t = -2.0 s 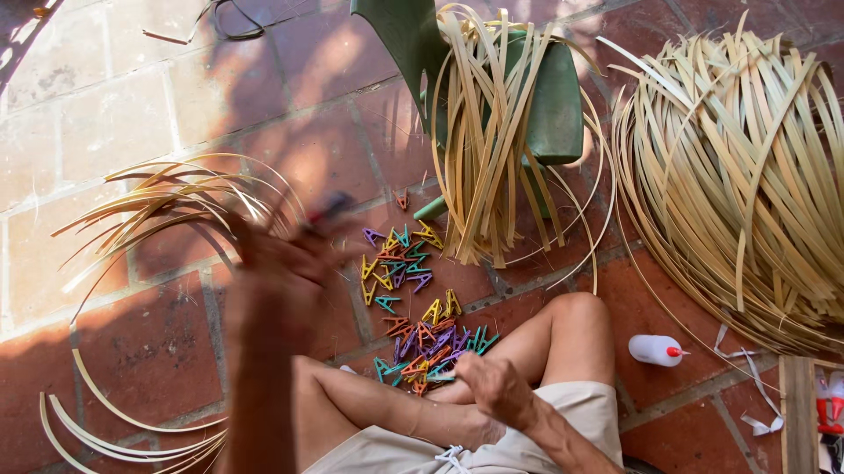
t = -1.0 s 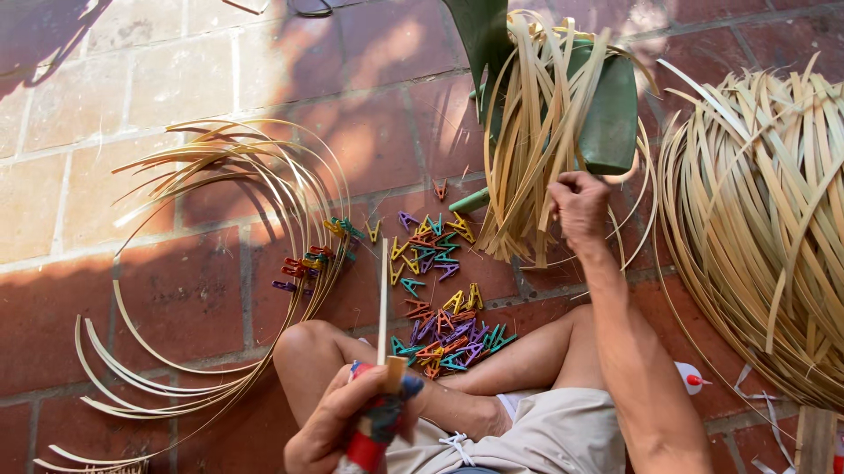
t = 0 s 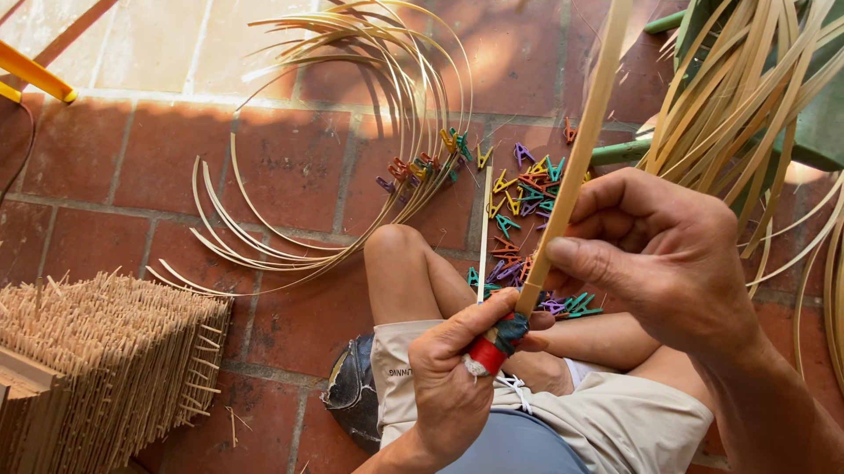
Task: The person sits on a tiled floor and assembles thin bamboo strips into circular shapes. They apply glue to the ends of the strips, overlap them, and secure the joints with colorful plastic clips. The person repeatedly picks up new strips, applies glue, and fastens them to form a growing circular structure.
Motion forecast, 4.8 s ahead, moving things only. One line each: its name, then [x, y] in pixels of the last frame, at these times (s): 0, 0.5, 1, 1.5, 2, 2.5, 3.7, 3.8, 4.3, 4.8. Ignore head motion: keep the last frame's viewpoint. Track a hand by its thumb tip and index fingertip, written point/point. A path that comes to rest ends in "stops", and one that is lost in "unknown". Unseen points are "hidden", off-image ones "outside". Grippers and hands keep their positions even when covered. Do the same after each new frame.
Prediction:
white glue bottle with red cap: [789, 425] [789, 425] [789, 425] [789, 425] [772, 434] [827, 390] [742, 408] [726, 389] [782, 398] [770, 399]
thin bamboo strip: [484, 240] [486, 238] [520, 287] [532, 285] [542, 332] [520, 286] [508, 281] [508, 279] [529, 282] [541, 253]
thin bamboo strip: [587, 132] [611, 137] [585, 192] [557, 179] [509, 222] [573, 146] [587, 147] [587, 144] [577, 148] [569, 173]
left hand: [505, 336]/[510, 296] [516, 332]/[521, 298] [569, 429]/[572, 363] [562, 423]/[559, 359] [472, 462]/[494, 392] [560, 439]/[560, 380] [578, 429]/[582, 363] [577, 427]/[583, 364] [556, 430]/[560, 367] [545, 447]/[549, 388]
right hand: [564, 247]/[564, 216] [558, 290]/[576, 215] [600, 399]/[589, 324] [683, 379]/[690, 353] [739, 423]/[810, 456] [776, 411]/[841, 375] [718, 441]/[712, 388] [712, 433]/[736, 363] [766, 395]/[821, 400] [688, 362]/[702, 367]

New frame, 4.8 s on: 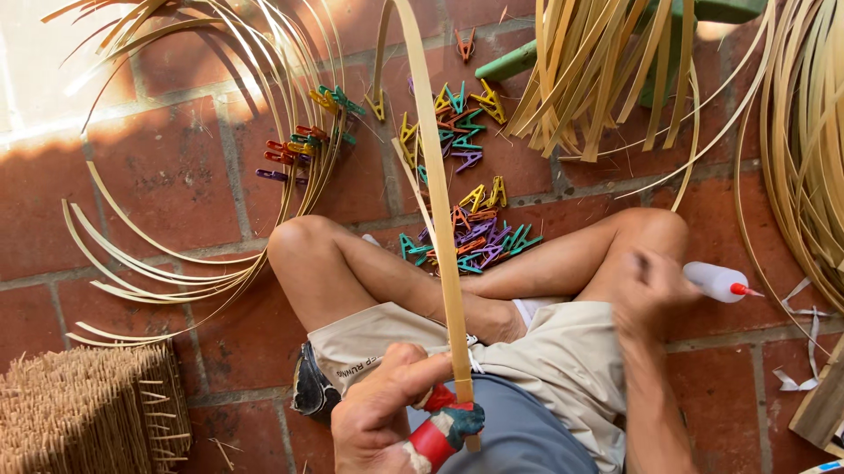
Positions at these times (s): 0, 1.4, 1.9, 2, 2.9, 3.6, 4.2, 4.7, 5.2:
thin bamboo strip: [422, 211] [429, 241] [422, 235] [420, 234] [414, 226] outside [165, 300] [177, 290] hidden
thin bamboo strip: [425, 105] [363, 78] [343, 36] [349, 40] [330, 35] outside [164, 23] [165, 5] [169, 7]
yellow plastic clip: [473, 199] [517, 369] [542, 341] [548, 345] [525, 352] outside [262, 201] [265, 183] [271, 177]
yellow plastic clip: [496, 194] [496, 194] [492, 159] [492, 153] [401, 359] outside [247, 193] [251, 178] [258, 173]
left hand: [467, 422]/[458, 362] [460, 415]/[449, 360] [469, 393]/[463, 363] [473, 390]/[463, 366] [430, 398]/[428, 374] outside [261, 207]/[257, 202] [275, 192]/[272, 187] [252, 206]/[246, 189]
right hand: [632, 256]/[646, 256] [534, 192]/[523, 171] [467, 180]/[483, 171] [486, 164]/[495, 152] [449, 340]/[388, 248] [679, 265]/[683, 248] [674, 207]/[683, 194] [646, 34]/[651, 39] [623, 30]/[625, 30]

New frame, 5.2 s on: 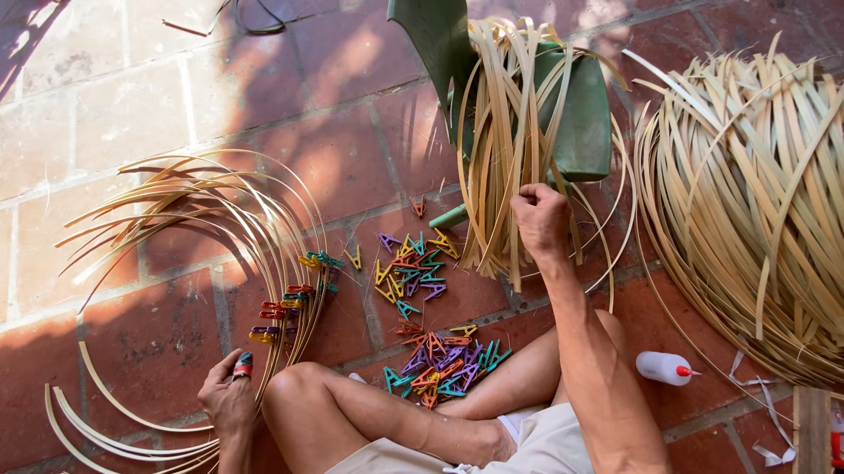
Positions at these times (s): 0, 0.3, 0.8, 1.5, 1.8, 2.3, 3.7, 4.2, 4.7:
thin bamboo strip: [518, 145] [517, 166] [408, 399] [341, 326] [356, 321] [361, 332] [319, 350] [311, 348] [331, 344]
thin bamboo strip: hidden hidden hidden hidden hidden [526, 141] [337, 258] [328, 255] [334, 277]
left hand: [242, 363]/[238, 347] [321, 328]/[334, 304] [17, 198]/[50, 188] [275, 423]/[248, 388] [348, 418]/[339, 378] [356, 437]/[340, 401] [372, 435]/[361, 396] [356, 434]/[354, 397] [350, 439]/[348, 404]
right hand: [519, 196]/[521, 195] [517, 229]/[516, 229] [490, 363]/[484, 356] [551, 205]/[551, 209] [548, 203]/[545, 201] [529, 203]/[537, 193] [339, 296]/[342, 281] [329, 301]/[329, 291] [329, 305]/[328, 297]

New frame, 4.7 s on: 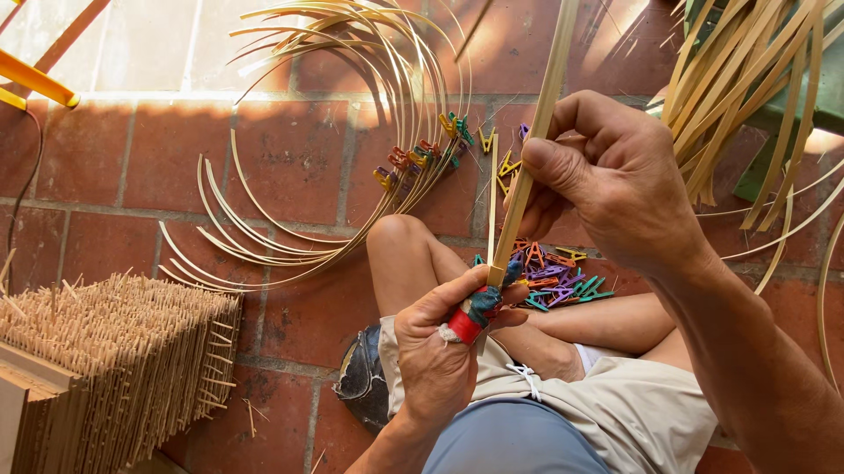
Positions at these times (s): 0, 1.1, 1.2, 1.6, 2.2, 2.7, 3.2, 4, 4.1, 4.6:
white glue bottle with red cap: [805, 393] [805, 393] [805, 393] [805, 393] [805, 393] [805, 393] [805, 393] [805, 393] [794, 391] [840, 372]
thin bamboo strip: [493, 204] [511, 264] [514, 262] [517, 235] [532, 251] [535, 268] [534, 264] [544, 239] [543, 210] [525, 257]
thin bamboo strip: [542, 125] [587, 207] [576, 203] [518, 160] [573, 171] [630, 177] [633, 177] [568, 176] [558, 170] [565, 106]
left hand: [481, 302]/[487, 271] [566, 407]/[578, 334] [570, 401]/[577, 333] [558, 353]/[554, 303] [582, 384]/[590, 338] [616, 399]/[628, 349] [616, 396]/[627, 358] [577, 383]/[583, 336] [575, 392]/[577, 341] [585, 400]/[592, 348]
right hand: [534, 150]/[526, 146] [587, 378]/[572, 297] [581, 376]/[565, 291] [562, 359]/[582, 333] [581, 387]/[607, 372] [607, 398]/[632, 385] [607, 401]/[629, 384] [760, 397]/outside [764, 377]/outside [793, 373]/outside

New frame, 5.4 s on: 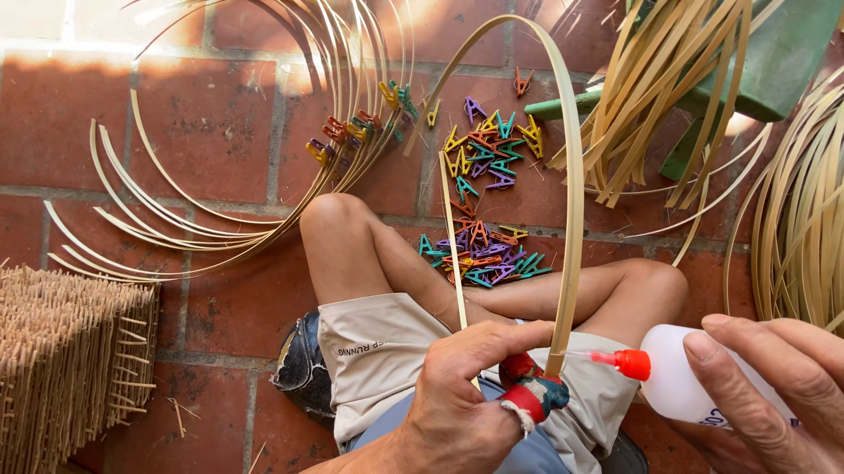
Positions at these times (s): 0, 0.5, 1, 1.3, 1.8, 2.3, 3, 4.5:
white glue bottle with red cap: [705, 378] [750, 407] [710, 360] [750, 323] [694, 343] stops
thin bamboo strip: [454, 250] [463, 252] [463, 248] [478, 239] [512, 278] [476, 191] [472, 252] [491, 263]
thin bamboo strip: [566, 92] [599, 98] [595, 89] [565, 98] [487, 150] [493, 84] [533, 75] [439, 150]
yellow plastic clip: [512, 233] [512, 233] [512, 233] [512, 233] [512, 233] [527, 276] [561, 377] [485, 380]
left hand: [554, 391]/[557, 331] [561, 402]/[573, 344] [554, 397]/[566, 338] [526, 385]/[537, 333] [484, 385]/[485, 337] [492, 394]/[494, 343] [518, 406]/[524, 361] [439, 430]/[452, 364]
right hand: [655, 392]/[691, 339] [695, 405]/[702, 368] [670, 384]/[734, 321] [723, 325]/[777, 315] [666, 347]/[680, 351] [523, 238]/[526, 237] [599, 396]/[596, 356] [531, 238]/[521, 230]

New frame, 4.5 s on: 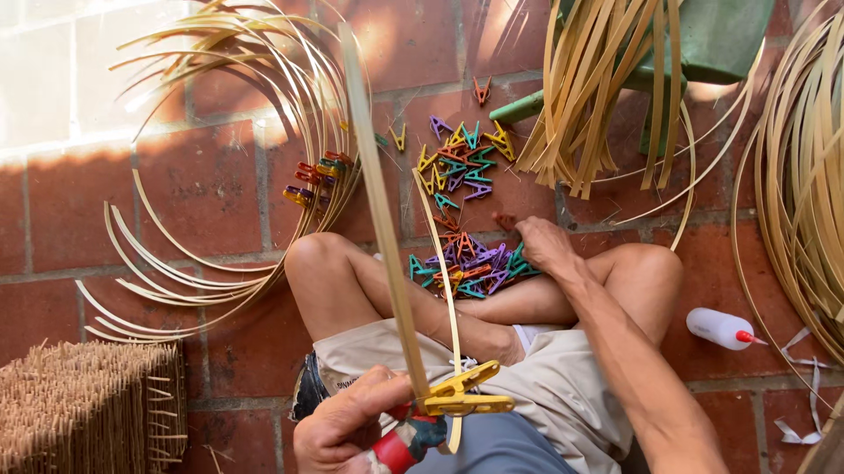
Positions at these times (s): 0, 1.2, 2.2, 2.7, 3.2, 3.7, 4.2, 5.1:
thin bamboo strip: [444, 276] [415, 275] [388, 279] [350, 339] outside [181, 321] [175, 327] [186, 279]
thin bamboo strip: [373, 178] [482, 91] [536, 45] outside [219, 120] [276, 94] [288, 75] hidden
yellow plastic clip: [467, 392] [530, 398] [520, 416] outside outside [154, 174] [310, 178] [333, 140]
orange plastic clip: [506, 222] [553, 153] [426, 388] outside [193, 223] [283, 204] [301, 180] [325, 137]
bunch of clipped curved bamboo strips: [316, 136] [316, 136] [316, 136] [316, 136] [316, 136] [316, 136] [324, 126] [356, 78]
left hand: [406, 451]/[417, 383] [484, 422]/[486, 383] [467, 417]/[462, 386] outside outside [291, 209]/[295, 204] [304, 198]/[314, 184] [293, 185]/[292, 173]
right hand: [525, 236]/[514, 230] [571, 158]/[549, 126] [415, 354]/[397, 309] [573, 172]/[573, 127] [611, 278]/[616, 270] [594, 293]/[602, 288] [584, 301]/[590, 292] [670, 149]/[671, 140]

